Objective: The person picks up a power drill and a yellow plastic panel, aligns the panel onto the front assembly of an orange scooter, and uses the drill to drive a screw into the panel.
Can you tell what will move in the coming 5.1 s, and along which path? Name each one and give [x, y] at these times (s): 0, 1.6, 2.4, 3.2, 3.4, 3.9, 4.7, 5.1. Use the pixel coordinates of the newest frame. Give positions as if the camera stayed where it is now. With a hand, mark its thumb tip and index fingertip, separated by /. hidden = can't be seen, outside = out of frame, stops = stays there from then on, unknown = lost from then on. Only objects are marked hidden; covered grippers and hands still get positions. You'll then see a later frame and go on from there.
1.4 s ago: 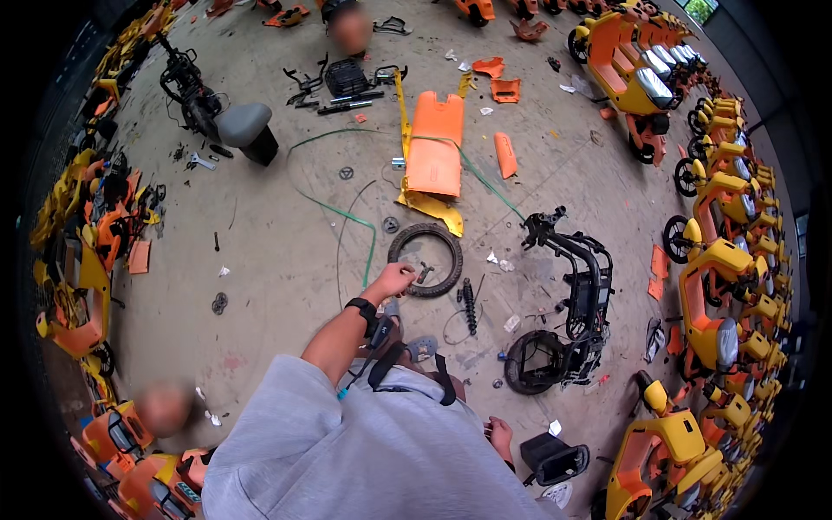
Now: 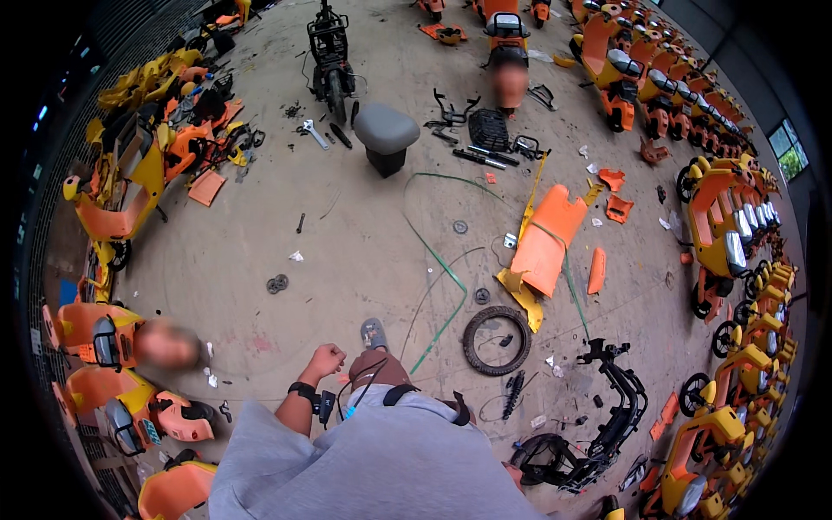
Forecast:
gray scooter seat with white underside: [386, 129] [386, 129] [381, 131] [350, 92] [359, 77] [395, 75] [230, 246] [254, 232]
left hand: [343, 354]/[340, 359] [280, 156]/[281, 159] [362, 125]/[359, 134] [317, 86]/[321, 95] [326, 73]/[331, 81] [363, 72]/[363, 79] [398, 123]/[399, 126] [435, 222]/[434, 222]
right hand: [502, 460]/[499, 460] [421, 162]/[422, 169] [414, 154]/[409, 169] [349, 105]/[357, 120] [347, 89]/[363, 92] [355, 110]/[370, 104] [230, 252]/[217, 253] [250, 214]/[241, 212]

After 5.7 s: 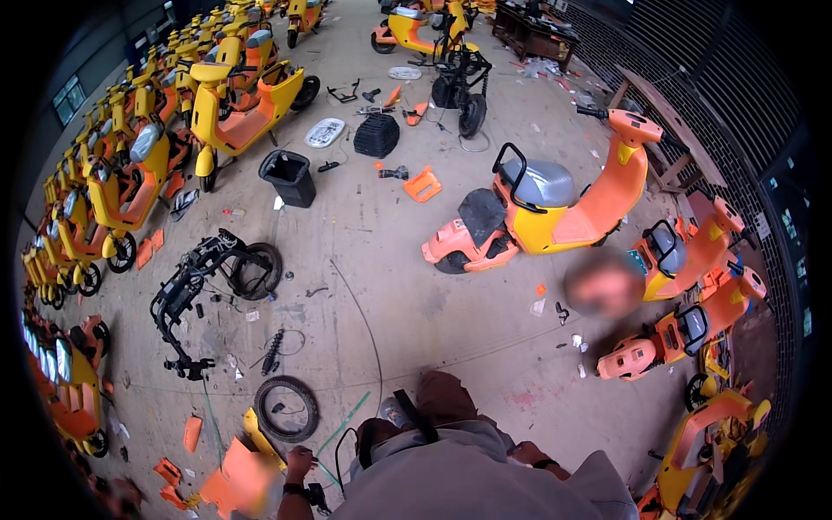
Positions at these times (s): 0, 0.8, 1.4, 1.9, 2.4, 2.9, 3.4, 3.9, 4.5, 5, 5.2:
gray scooter seat with white underside: [502, 435] [470, 316] hidden hidden [420, 151] [401, 125] [385, 102] [372, 84] [334, 128] [300, 171] [291, 177]
left hand: [309, 450]/[311, 448] [299, 293]/[300, 297] [282, 222]/[283, 229] [269, 162]/[267, 166] [256, 91]/[257, 97] [259, 80]/[259, 88] [258, 83]/[256, 83] [235, 104]/[228, 108] [236, 96]/[230, 98] [241, 91]/[236, 91] [241, 90]/[236, 90]
right hand: [501, 457]/[514, 453] [473, 308]/[489, 312] [445, 208]/[458, 213] [415, 159]/[425, 164] [404, 114]/[417, 117] [381, 94]/[392, 94] [378, 75]/[387, 74] [360, 63]/[360, 60] [319, 95]/[318, 96] [292, 124]/[291, 126] [297, 109]/[296, 111]

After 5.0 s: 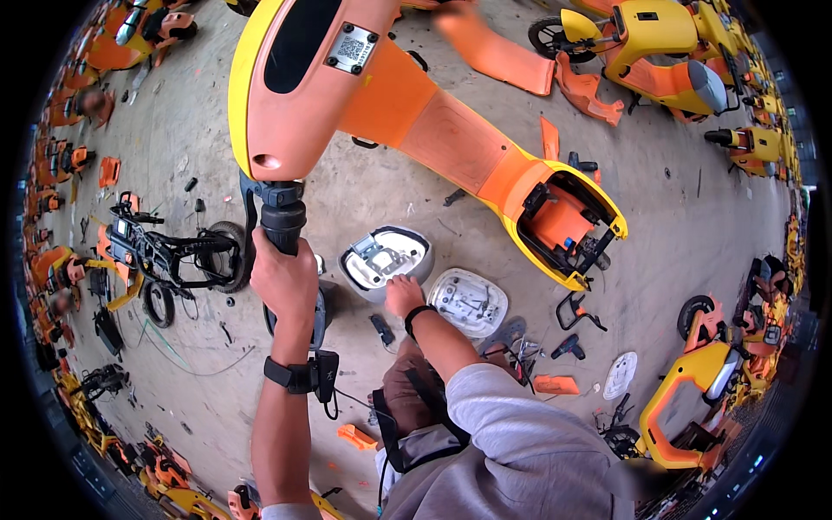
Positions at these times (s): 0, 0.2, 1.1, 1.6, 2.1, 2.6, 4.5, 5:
seatless orange and yellow scooter: [445, 136] [446, 137] [447, 140] [449, 136] [423, 111] [425, 117] [497, 166] [487, 128]
left hand: [291, 239]/[269, 230] [293, 237]/[274, 229] [282, 217]/[261, 212] [277, 206]/[252, 198] [255, 185]/[226, 171] [259, 206]/[223, 193] [571, 268]/[569, 252] [573, 231]/[555, 229]
right hand: [389, 297]/[391, 289] [395, 326]/[392, 323] outside [617, 380]/[612, 385] [482, 470]/[473, 471] [518, 446]/[510, 443] [541, 467]/[541, 469] [715, 289]/[710, 285]

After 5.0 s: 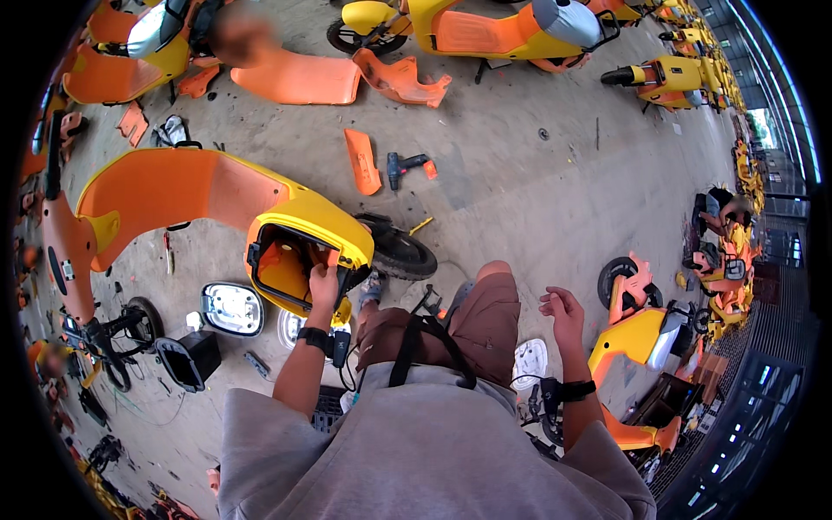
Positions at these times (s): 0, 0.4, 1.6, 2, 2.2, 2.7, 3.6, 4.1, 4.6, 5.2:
seatless orange and yellow scooter: [234, 192] [238, 192] [266, 216] [240, 202] stops
blue and black cordless drill: [404, 166] [404, 166] [403, 168] [456, 179] [477, 167] [440, 268] [553, 343] [571, 318] [609, 299] [598, 279]
left hand: [332, 264]/[322, 264] [329, 235]/[304, 248] [322, 252]/[298, 264] [342, 234]/[314, 248] [396, 224]/[359, 214] [355, 269]/[397, 224] [552, 301]/[531, 279] [537, 274]/[527, 266] [564, 260]/[558, 254] [552, 258]/[548, 244]
right hand: [551, 297]/[544, 291] [504, 240]/[498, 243] [418, 181]/[423, 173] [483, 199]/[490, 186] [508, 211]/[516, 170] [473, 236]/[484, 208] [555, 276]/[568, 287] [572, 258]/[579, 289] [620, 271]/[609, 275] [559, 298]/[549, 284]

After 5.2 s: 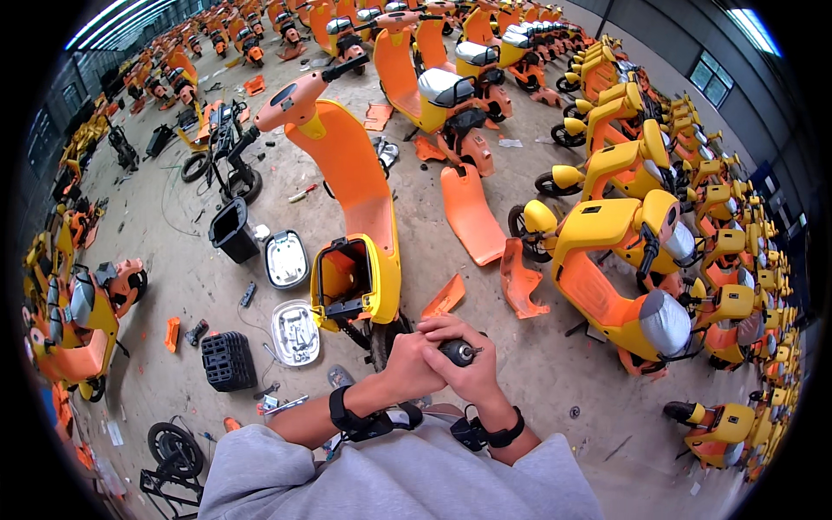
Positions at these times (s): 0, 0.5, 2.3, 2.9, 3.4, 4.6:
blue and black cordless drill: [455, 354] [452, 365] [359, 402] [267, 380] [234, 471] [248, 428]
metal driver bit: hidden hidden hidden [312, 318] hidden [317, 343]
left hand: [453, 363]/[458, 346] [447, 378]/[457, 353] [361, 408]/[354, 396] [268, 383]/[262, 374] [236, 468]/[228, 470] [247, 433]/[240, 429]
right hand: [426, 353]/[429, 336] [423, 371]/[405, 351] [399, 392]/[389, 377] [313, 302]/[311, 310] [320, 343]/[326, 358] [314, 345]/[320, 346]

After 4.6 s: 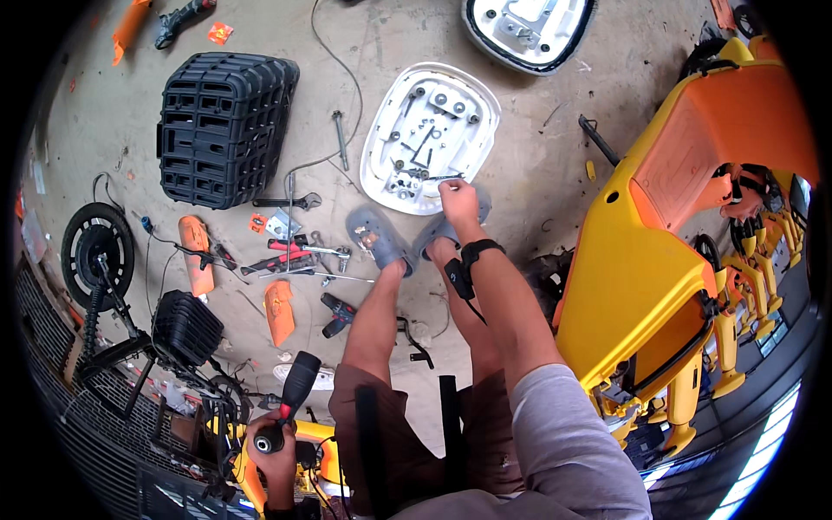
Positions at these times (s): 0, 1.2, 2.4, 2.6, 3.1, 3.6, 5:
blue and black cordless drill: [283, 409] [314, 413] outside outside outside outside outside
left hand: [287, 429]/[273, 422] [317, 428]/[304, 421] outside outside outside outside unknown
right hand: [441, 183]/[445, 185] [445, 166]/[449, 168] outside outside outside outside unknown

